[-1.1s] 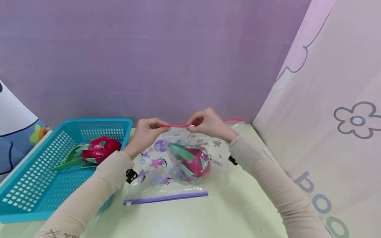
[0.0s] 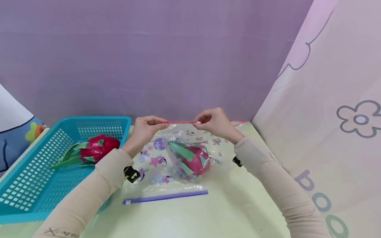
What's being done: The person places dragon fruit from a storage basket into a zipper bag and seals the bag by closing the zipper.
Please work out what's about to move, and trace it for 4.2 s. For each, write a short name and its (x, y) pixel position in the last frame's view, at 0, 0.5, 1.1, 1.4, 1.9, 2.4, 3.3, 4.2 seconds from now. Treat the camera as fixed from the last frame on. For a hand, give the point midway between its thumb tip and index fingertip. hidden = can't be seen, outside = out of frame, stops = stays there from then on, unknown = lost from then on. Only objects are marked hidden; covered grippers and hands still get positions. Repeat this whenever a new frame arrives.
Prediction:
right hand: (193, 125) (198, 126) (206, 127) (209, 126) (214, 126) (217, 126) (222, 125) (227, 126)

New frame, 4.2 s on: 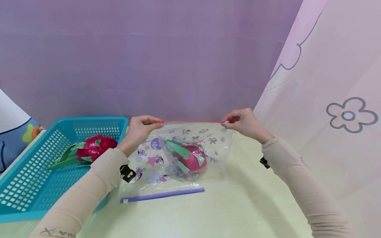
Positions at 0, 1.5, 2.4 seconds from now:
clear bag with red zipper: (195, 147) (195, 149) (206, 140)
dragon fruit: (190, 158) (191, 159) (200, 153)
left hand: (161, 123) (159, 124) (168, 117)
right hand: (222, 124) (233, 125) (244, 114)

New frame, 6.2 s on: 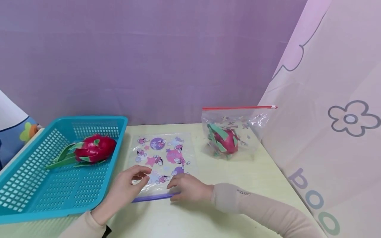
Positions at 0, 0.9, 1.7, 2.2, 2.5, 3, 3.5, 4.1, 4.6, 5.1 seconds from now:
printed bag with purple zipper: (161, 163) (161, 163) (163, 160) (170, 153) (168, 153) (163, 152) (168, 148) (168, 135) (168, 137) (171, 140)
left hand: (149, 174) (149, 178) (153, 179) (154, 170) (162, 156) (161, 153) (162, 153) (143, 155) (145, 157) (156, 156)
right hand: (168, 194) (168, 195) (172, 181) (182, 163) (176, 161) (171, 156) (178, 142) (198, 115) (194, 117) (184, 124)

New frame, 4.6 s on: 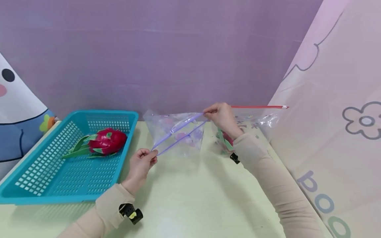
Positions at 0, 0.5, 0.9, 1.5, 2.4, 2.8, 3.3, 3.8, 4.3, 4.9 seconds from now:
printed bag with purple zipper: (176, 133) (179, 137) (182, 142) stops
dragon fruit: (106, 142) (106, 142) (106, 142) (106, 142) (111, 141) (112, 141) (112, 142) (112, 142) (113, 141) (112, 135)
left hand: (153, 152) (164, 151) (168, 152) (145, 162) (108, 138) (109, 141) (110, 143) (110, 143) (110, 142) (109, 137)
right hand: (202, 114) (192, 121) (189, 127) stops

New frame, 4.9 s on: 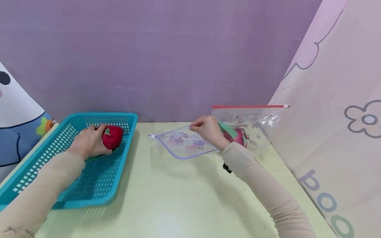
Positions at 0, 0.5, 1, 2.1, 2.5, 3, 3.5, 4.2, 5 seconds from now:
printed bag with purple zipper: (182, 142) (182, 142) (181, 142) (186, 142) (191, 143) (197, 145) (199, 144) (189, 143) (174, 141)
dragon fruit: (111, 138) (113, 133) (118, 127) (151, 135) (165, 144) (177, 148) (180, 147) (176, 143) (178, 143)
left hand: (108, 140) (109, 135) (114, 129) (147, 138) (162, 147) (173, 150) (176, 148) (172, 145) (177, 142)
right hand: (188, 129) (188, 130) (187, 130) (188, 130) (186, 130) (187, 131) (187, 131) (182, 129) (171, 128)

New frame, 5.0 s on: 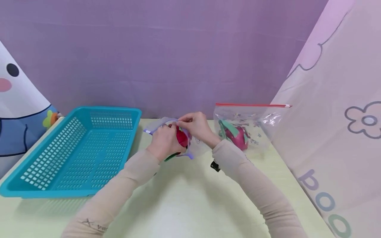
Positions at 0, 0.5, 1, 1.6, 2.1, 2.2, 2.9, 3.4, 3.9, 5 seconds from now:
left hand: (179, 137) (181, 133) (184, 142) (187, 139) (190, 141) (188, 144) (159, 143) (165, 138) (160, 127) unknown
right hand: (175, 124) (173, 121) (177, 120) (178, 120) (178, 119) (179, 118) (180, 117) (186, 117) (197, 121) unknown

